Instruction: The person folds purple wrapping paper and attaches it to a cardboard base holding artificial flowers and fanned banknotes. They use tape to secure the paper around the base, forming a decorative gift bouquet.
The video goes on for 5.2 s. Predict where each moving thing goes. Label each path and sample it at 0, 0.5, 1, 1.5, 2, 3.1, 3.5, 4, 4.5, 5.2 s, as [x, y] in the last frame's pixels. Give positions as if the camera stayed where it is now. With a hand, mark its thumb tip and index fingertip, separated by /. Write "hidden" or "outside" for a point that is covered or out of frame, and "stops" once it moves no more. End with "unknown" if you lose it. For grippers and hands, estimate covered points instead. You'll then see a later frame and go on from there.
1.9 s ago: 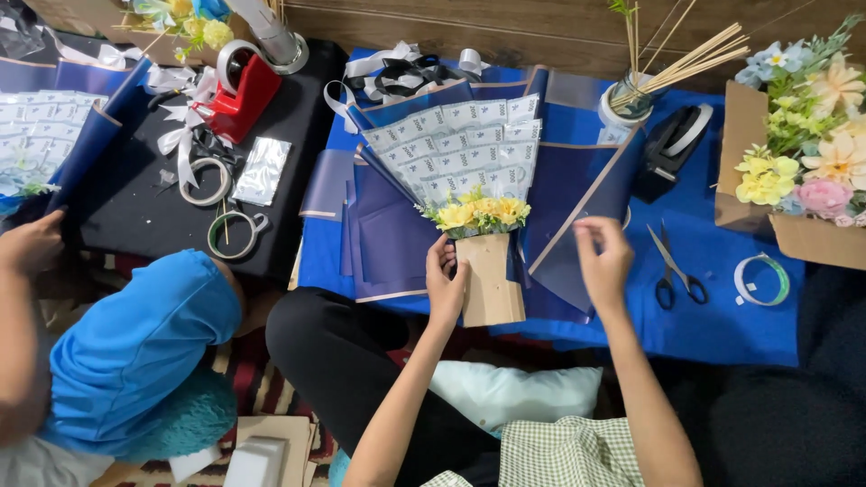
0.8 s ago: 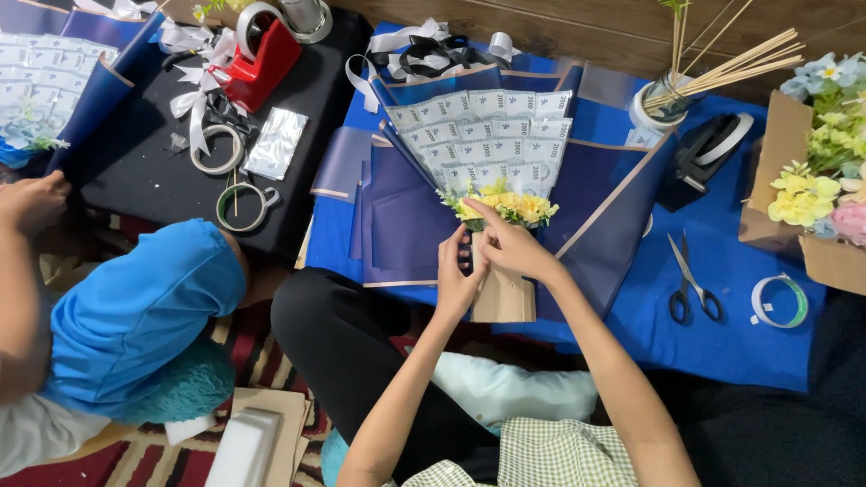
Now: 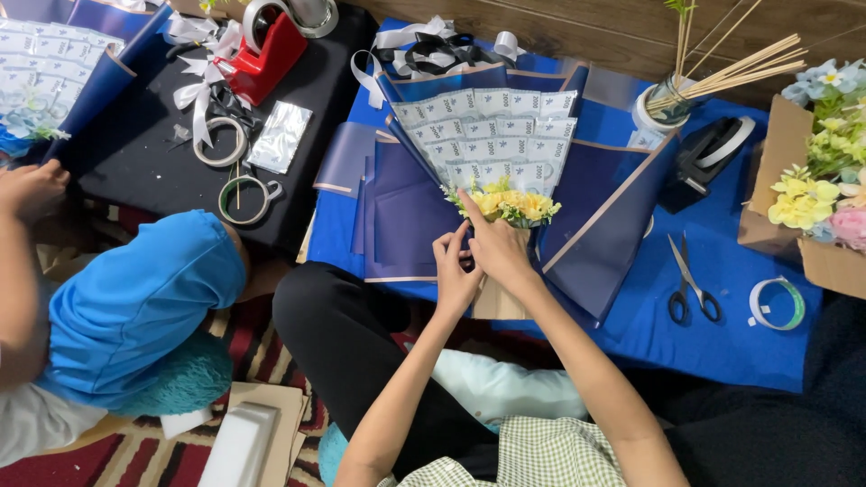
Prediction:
left hand: [482, 255]/[466, 223] [484, 253]/[467, 223] [485, 255]/[465, 222] [487, 258]/[466, 223] [496, 267]/[466, 221] [491, 269]/[452, 223] [487, 267]/[449, 223] [491, 258]/[450, 225] [469, 241]/[442, 218] [469, 234]/[450, 217]
right hand: [469, 244]/[458, 194] [472, 242]/[461, 195] [471, 241]/[461, 193] [473, 245]/[462, 194] [479, 244]/[465, 196] [480, 239]/[462, 201] [477, 238]/[462, 196] [483, 245]/[474, 197] [481, 246]/[474, 195] [486, 245]/[479, 202]

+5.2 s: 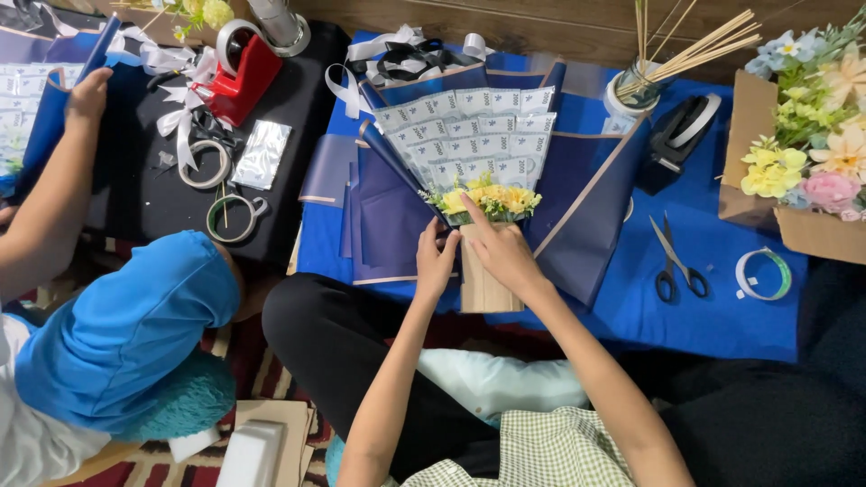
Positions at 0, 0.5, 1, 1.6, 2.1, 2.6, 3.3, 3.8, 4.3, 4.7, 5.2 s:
banknote and flower bouquet with purple wrapping and cardboard base: [474, 169] [481, 166] [481, 164] [486, 155] [520, 125] [555, 132] [531, 130] [519, 122] [564, 98] [560, 98] [537, 86]
left hand: [456, 231]/[437, 217] [457, 210]/[433, 203] [446, 208]/[425, 192] [462, 198]/[426, 175] [526, 192]/[456, 144] [531, 192]/[488, 145] [488, 179]/[485, 160] [492, 169]/[486, 149] [560, 240]/[513, 170] [546, 239]/[508, 178] [543, 213]/[481, 159]
right hand: [472, 240]/[461, 198] [507, 247]/[520, 238] [499, 243]/[520, 243] [499, 243]/[518, 232] [536, 244]/[558, 213] [541, 257]/[563, 222] [540, 248]/[564, 208] [541, 237]/[562, 203] [567, 216]/[589, 195] [559, 219]/[566, 221] [573, 226]/[574, 201]

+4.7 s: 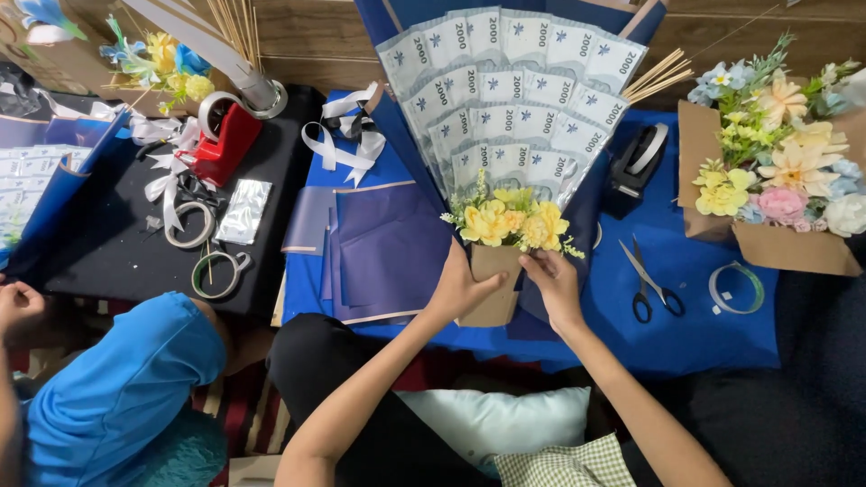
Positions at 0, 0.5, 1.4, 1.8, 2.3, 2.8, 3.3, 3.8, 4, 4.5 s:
banknote and flower bouquet with purple wrapping and cardboard base: [503, 145] [478, 137] [455, 136] [446, 141] [448, 143] [446, 142] [444, 137] [445, 135] [447, 134] [454, 136]
left hand: [504, 276]/[464, 220] [493, 253]/[435, 206] [488, 241]/[451, 215] [514, 251]/[447, 224] [506, 262]/[448, 221] [508, 266]/[448, 220] [500, 264]/[441, 217] [502, 271]/[437, 206] stops
right hand: [518, 255]/[526, 256] [528, 261]/[529, 237] [501, 275]/[520, 244] [495, 277]/[512, 250] [488, 287]/[509, 259] [489, 284]/[522, 254] [496, 283]/[529, 247] [499, 288]/[518, 246] stops

